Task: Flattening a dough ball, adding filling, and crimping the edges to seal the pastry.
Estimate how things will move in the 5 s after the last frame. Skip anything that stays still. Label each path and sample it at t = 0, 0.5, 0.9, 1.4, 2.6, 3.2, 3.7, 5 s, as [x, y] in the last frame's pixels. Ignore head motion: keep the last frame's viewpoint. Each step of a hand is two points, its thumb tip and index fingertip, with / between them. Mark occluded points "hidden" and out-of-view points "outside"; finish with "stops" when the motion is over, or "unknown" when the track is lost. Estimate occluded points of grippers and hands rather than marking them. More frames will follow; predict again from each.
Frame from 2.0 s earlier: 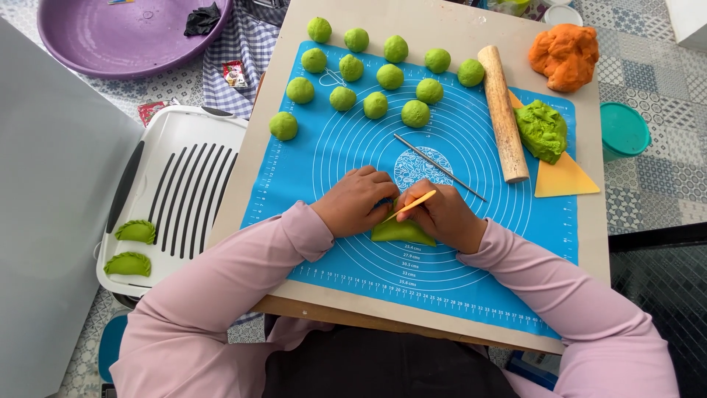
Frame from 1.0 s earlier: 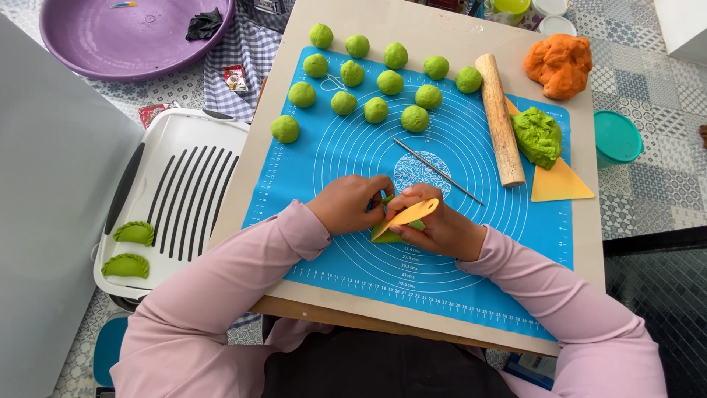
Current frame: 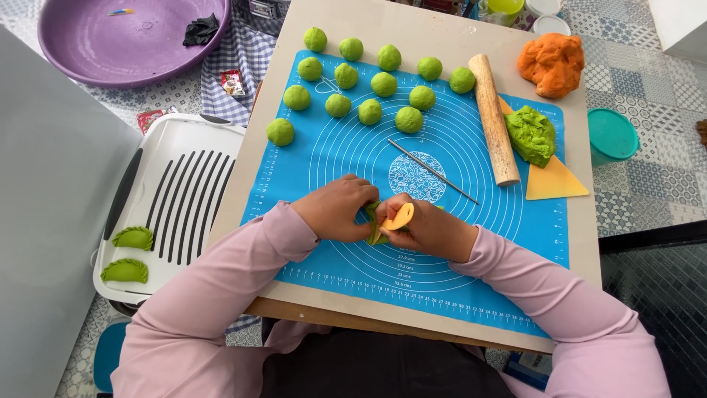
yellow plastic dough scraper: [395, 221] [436, 171] [427, 174] [422, 176] stops
green half-moon pastry: [387, 234] [402, 232] [402, 232] [402, 232] [402, 232] [398, 235] [400, 242] [416, 220]
small green dough trimming: [371, 216] [371, 230] [373, 234] [390, 201] hidden hidden hidden hidden
left hand: [372, 230]/[377, 206] [371, 243]/[373, 224] [367, 242]/[385, 225] [384, 215]/[395, 178] [385, 199]/[398, 173] [387, 194]/[398, 169] [390, 189]/[402, 171] [426, 238]/[430, 223]
right hand: [385, 229]/[389, 216] [418, 178]/[446, 127] [416, 177]/[423, 137] [391, 216]/[374, 206] [478, 137]/[481, 129] [390, 217]/[397, 217] [394, 232]/[393, 229] [435, 213]/[412, 190]

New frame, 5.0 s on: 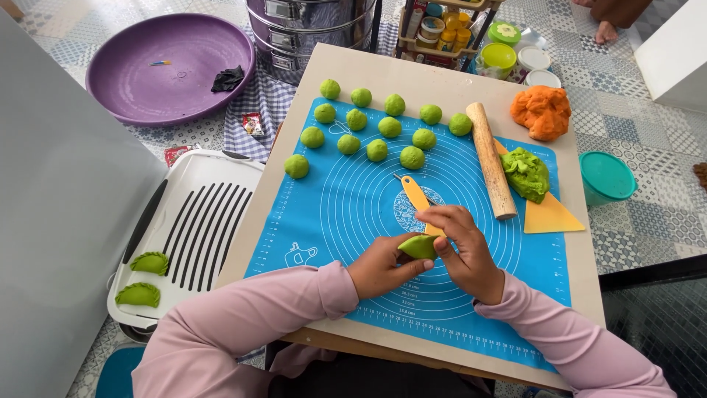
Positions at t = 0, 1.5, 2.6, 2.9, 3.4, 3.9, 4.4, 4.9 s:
green half-moon pastry: [420, 247] [429, 260] [419, 267] [420, 264] [416, 260] [418, 263] [412, 272] [412, 271]
left hand: [429, 264]/[433, 250] [433, 277]/[429, 275] [432, 284]/[433, 271] [432, 279]/[436, 263] [427, 269]/[427, 262] [429, 278]/[425, 272] [426, 281]/[425, 272] [429, 278]/[436, 261]
right hand: [436, 239]/[416, 219] [412, 271]/[401, 252] [420, 287]/[407, 250] [417, 263]/[419, 253] [413, 268]/[411, 244] [413, 275]/[407, 249] [415, 286]/[402, 266] [412, 273]/[414, 262]

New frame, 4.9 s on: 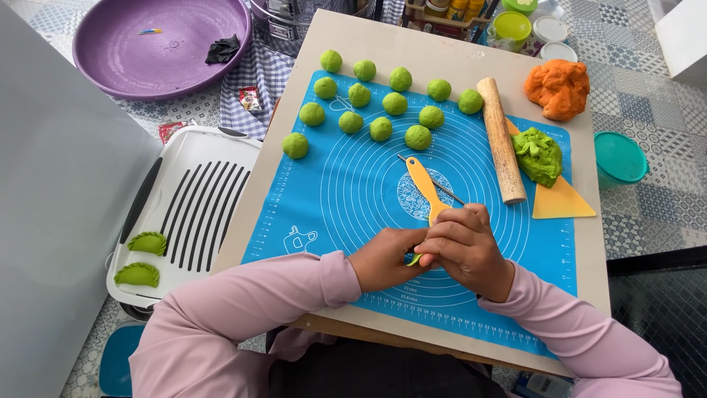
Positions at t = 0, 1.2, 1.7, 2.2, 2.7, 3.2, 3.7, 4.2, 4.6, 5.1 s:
green half-moon pastry: [416, 259] [418, 245] [421, 239] [419, 237] [421, 231] stops
left hand: [434, 265]/[442, 248] [438, 261]/[439, 229] [437, 248]/[439, 217] [432, 248]/[436, 228] [431, 242]/[435, 221] [429, 243]/[432, 218] [430, 243]/[433, 218] [431, 248]/[436, 217] [429, 243]/[434, 208] [429, 249]/[433, 209]
right hand: [416, 261]/[419, 249] [421, 240]/[427, 231] [424, 232]/[426, 225] [426, 229]/[426, 220] [429, 229]/[426, 212] [437, 225]/[428, 203] [441, 226]/[429, 202] [437, 223]/[436, 221] [443, 223]/[445, 223] [455, 229]/[454, 228]

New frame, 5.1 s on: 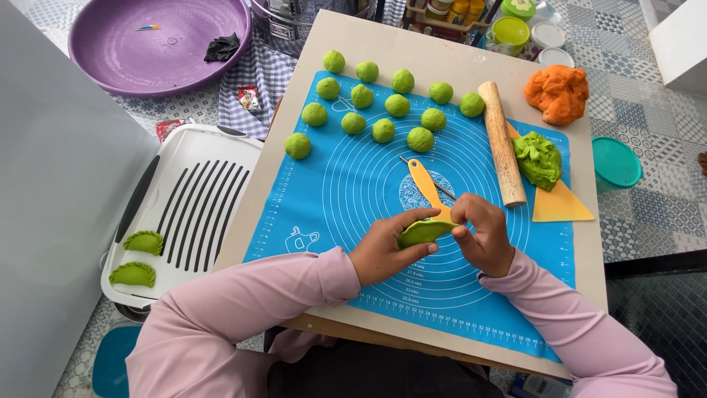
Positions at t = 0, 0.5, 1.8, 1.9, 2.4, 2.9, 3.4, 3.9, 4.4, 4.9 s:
left hand: [433, 250]/[437, 210] [434, 257]/[436, 205] [434, 252]/[428, 205] [434, 244]/[431, 213] [432, 237]/[431, 213] [434, 245]/[431, 212] [429, 248]/[431, 224] [429, 245]/[434, 218] [438, 244]/[446, 213] [436, 248]/[443, 217]
right hand: [458, 231]/[456, 230] [442, 230]/[458, 244] [439, 224]/[418, 204] [445, 221]/[423, 200] [449, 219]/[428, 187] [435, 220]/[415, 204] [428, 227]/[428, 221] [454, 231]/[441, 187] [466, 227]/[448, 219] [450, 224]/[439, 220]

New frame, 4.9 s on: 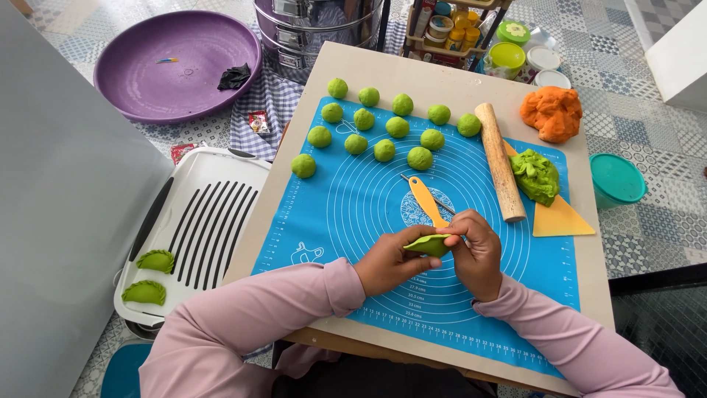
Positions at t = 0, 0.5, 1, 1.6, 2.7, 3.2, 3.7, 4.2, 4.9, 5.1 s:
green half-moon pastry: [429, 245] [428, 247] [431, 244] [431, 249] [432, 268] [434, 267] [433, 261] [426, 253] [423, 252] [420, 252]
left hand: [436, 261]/[442, 231] [436, 265]/[439, 246] [435, 258]/[438, 242] [435, 267]/[436, 252] [438, 278]/[434, 270] [439, 280]/[435, 272] [438, 277]/[440, 256] [435, 266]/[441, 242] [439, 269]/[441, 237] [434, 260]/[439, 237]
right hand: [448, 237]/[439, 234] [437, 237]/[428, 232] [448, 237]/[427, 218] [440, 243]/[426, 219] [428, 261]/[420, 256] [430, 260]/[429, 256] [433, 256]/[430, 245] [434, 250]/[432, 239] stops

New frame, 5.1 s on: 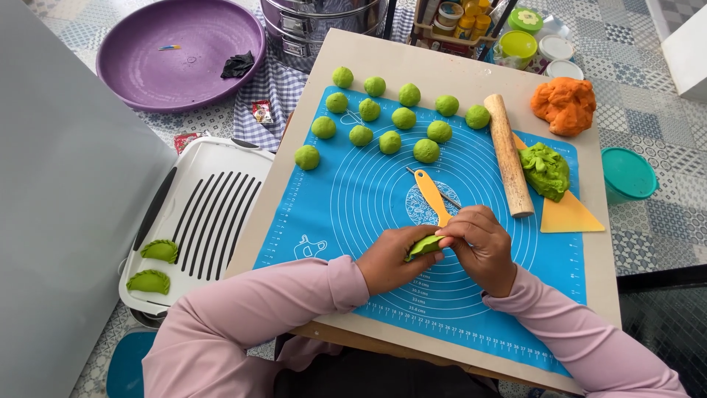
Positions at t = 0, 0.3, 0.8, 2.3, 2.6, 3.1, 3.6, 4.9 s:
green half-moon pastry: [425, 247] [429, 241] [431, 239] [429, 234] stops
left hand: [439, 255]/[445, 232] [439, 251]/[444, 226] [438, 248]/[442, 227] [435, 243]/[439, 223] [435, 242]/[442, 221] [434, 239]/[439, 223] [436, 242]/[441, 225] [420, 221]/[417, 186]
right hand: [439, 241]/[438, 233] [446, 233]/[442, 227] [446, 236]/[438, 214] [456, 234]/[438, 218] [447, 225]/[444, 226] [448, 230]/[443, 218] [445, 225]/[441, 224] [416, 254]/[414, 217]

